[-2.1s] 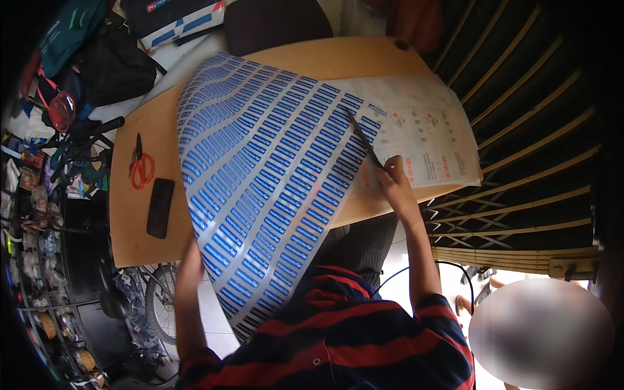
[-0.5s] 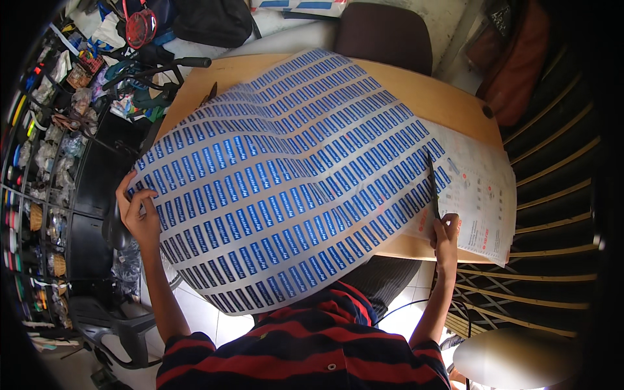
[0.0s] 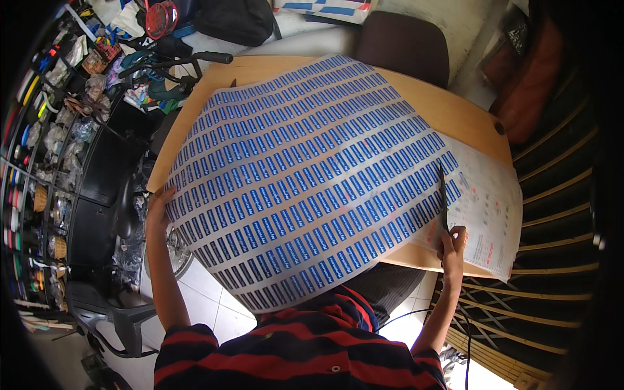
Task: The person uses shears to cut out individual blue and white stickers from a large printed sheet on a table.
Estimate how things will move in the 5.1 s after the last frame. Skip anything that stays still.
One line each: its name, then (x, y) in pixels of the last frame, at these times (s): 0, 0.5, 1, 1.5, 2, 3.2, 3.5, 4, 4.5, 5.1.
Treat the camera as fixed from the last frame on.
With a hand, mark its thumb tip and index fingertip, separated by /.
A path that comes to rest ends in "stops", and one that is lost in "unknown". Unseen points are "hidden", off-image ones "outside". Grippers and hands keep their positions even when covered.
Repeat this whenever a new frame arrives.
large black shears: (444, 212) (442, 219) (440, 226) (452, 221) (453, 221) (431, 256) (422, 265) (417, 262) (416, 237) (415, 227)
large blue sticker sheet: (307, 180) (305, 164) (290, 150) (301, 146) (286, 147) (310, 154) (312, 157) (312, 156) (316, 149) (315, 144)
single blue and white sticker: hidden hidden hidden hidden hidden (431, 205) (430, 206) (433, 204) (443, 192) (443, 192)
left hand: (172, 188)/(173, 181) (163, 169)/(167, 157) (249, 142)/(244, 127) (381, 214)/(385, 188) (357, 183)/(355, 181) (411, 204)/(419, 188) (412, 199)/(419, 188) (414, 195)/(417, 193) (422, 189)/(421, 186) (424, 186)/(425, 183)
right hand: (445, 232)/(450, 235) (454, 231)/(450, 234) (452, 243)/(449, 240) (442, 248)/(456, 238) (455, 244)/(459, 234) (449, 286)/(422, 291) (431, 299)/(408, 298) (418, 297)/(402, 293) (410, 263)/(396, 266) (401, 247)/(392, 255)

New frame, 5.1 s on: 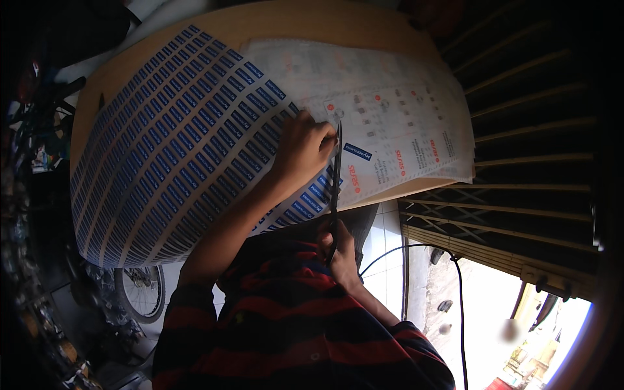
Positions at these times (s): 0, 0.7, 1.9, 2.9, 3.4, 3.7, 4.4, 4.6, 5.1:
large black shears: (334, 195) (340, 191) (384, 190) (343, 190) (362, 191) (386, 195) (378, 186) (375, 186) (373, 186)
large blue sticker sheet: (180, 151) (186, 147) (196, 150) (196, 150) (198, 151) (202, 146) (204, 151) (203, 154) (196, 158)
single blue and white sticker: (358, 152) (358, 152) (373, 125) (247, 33) stops
left hand: (331, 140)/(331, 137) (332, 136)/(332, 134) (364, 137)/(363, 123) (239, 33)/(238, 32) (316, 136)/(314, 104) (305, 161)/(311, 126) (344, 196)/(333, 156) (344, 194)/(334, 158) (343, 189)/(330, 158)
right hand: (323, 234)/(321, 232) (326, 227)/(329, 227) (395, 232)/(368, 229) (347, 220)/(337, 221) (383, 231)/(364, 228) (421, 229)/(402, 234) (400, 212)/(392, 218) (396, 213)/(391, 218) (391, 218)/(392, 224)

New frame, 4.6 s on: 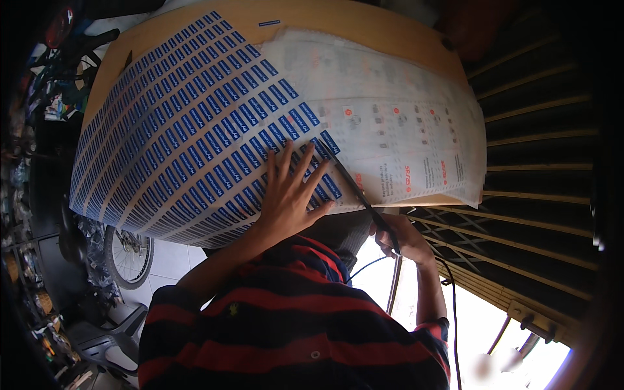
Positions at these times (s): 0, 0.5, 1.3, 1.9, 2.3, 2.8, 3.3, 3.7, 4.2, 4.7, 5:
large black shears: (364, 201) (361, 200) (357, 194) (348, 183) (344, 177) (333, 163) (318, 143) (306, 128) (289, 112) (277, 98) (267, 84)
large blue sticker sheet: (195, 136) (187, 140) (182, 147) (180, 144) (176, 148) (171, 146) (165, 144) (161, 142) stops
left hand: (329, 202)/(325, 164) (329, 198)/(321, 162) (324, 192)/(320, 162) stops
right hand: (379, 233)/(375, 237) (372, 237)/(374, 243) (368, 230)/(372, 231) (357, 215)/(364, 220) (352, 209)/(361, 214) (343, 187)/(349, 201) (329, 164)/(340, 186) (317, 141)/(332, 168) (298, 119)/(316, 152) (282, 101)/(302, 132) (272, 87)/(292, 120)

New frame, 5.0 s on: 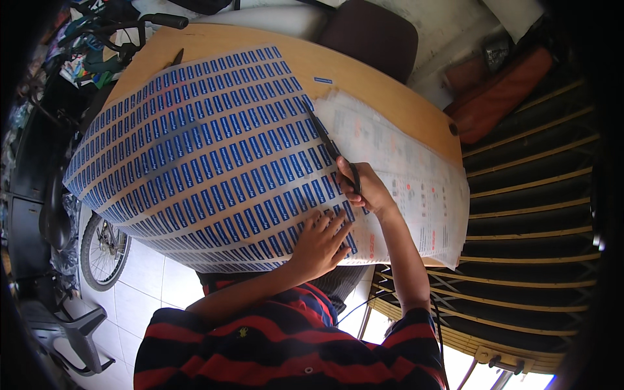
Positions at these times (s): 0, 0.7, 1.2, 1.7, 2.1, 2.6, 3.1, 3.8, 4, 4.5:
large black shears: (332, 149) (321, 125) (317, 118) (318, 123) (315, 120) (310, 108) (301, 89) (291, 77) (287, 66) (314, 29)
large blue sticker sheet: (215, 164) (208, 164) (203, 157) (205, 146) (202, 141) (203, 138) (197, 136) (192, 138) (192, 137) (197, 139)
left hand: (349, 248)/(351, 224) (348, 248)/(350, 223) (322, 185)/(319, 162) (310, 200)/(299, 161) (309, 160)/(294, 139) (305, 155)/(293, 119) (305, 154)/(293, 119) (305, 154)/(294, 120) (305, 155)/(294, 120) (295, 142)/(292, 124)
right hand: (340, 155)/(342, 185) (331, 125)/(334, 156) (324, 119)/(326, 150) (327, 127)/(329, 158) (323, 126)/(324, 155) (318, 112)/(320, 143) (307, 90)/(313, 121) (293, 72)/(297, 102) (290, 62)/(295, 89) (327, 30)/(317, 58)

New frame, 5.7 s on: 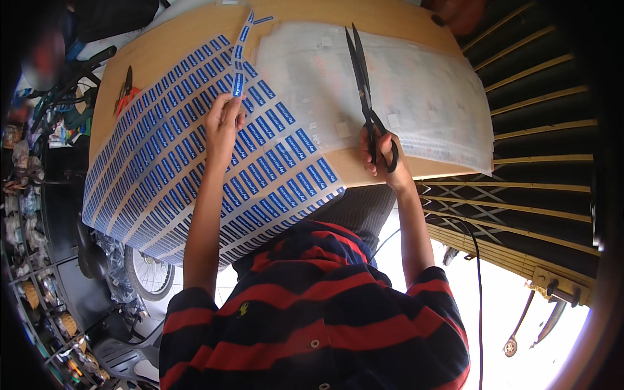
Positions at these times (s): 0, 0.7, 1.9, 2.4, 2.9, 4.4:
large black shears: (368, 109) (334, 172) (320, 174) (319, 172) (318, 171) (312, 85)
narrow strip of blue stickers: (239, 55) (250, 66) (296, 74) (300, 76) (302, 77) (264, 99)
left hand: (238, 97)/(246, 99) (260, 113)/(268, 114) (284, 129)/(284, 132) (284, 127)/(285, 134) (284, 127)/(286, 133) (268, 147)/(277, 150)
right hand: (392, 136)/(363, 143) (363, 208)/(342, 200) (345, 212)/(334, 210) (340, 210)/(332, 208) (336, 207)/(334, 210) (303, 146)/(313, 135)

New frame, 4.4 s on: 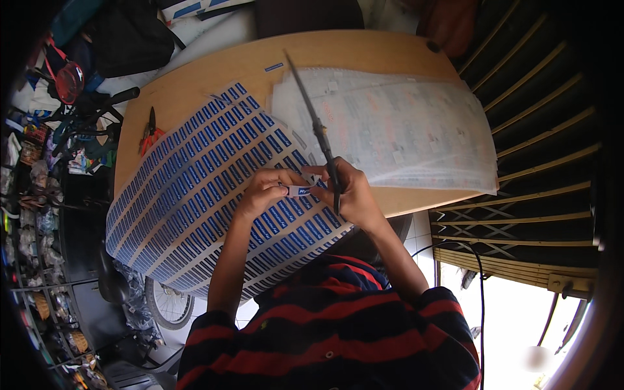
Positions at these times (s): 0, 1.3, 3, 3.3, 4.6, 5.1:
large black shears: (320, 135) (404, 132) (386, 188) (373, 213) (368, 211) (393, 174)
narrow strip of blue stickers: (278, 146) (290, 169) (302, 190) (301, 190) (299, 190) (285, 157)
single blue and white sticker: hidden hidden (354, 140) (352, 142) (358, 160) (355, 158)
left hand: (284, 192)/(292, 194) (333, 180)/(339, 172) (340, 160)/(339, 163) (340, 160)/(339, 163) (340, 172)/(335, 172) (347, 168)/(341, 157)
right hand: (316, 191)/(324, 180) (379, 143)/(384, 145) (384, 225)/(381, 224) (390, 261)/(385, 252) (378, 254)/(381, 251) (386, 218)/(394, 219)

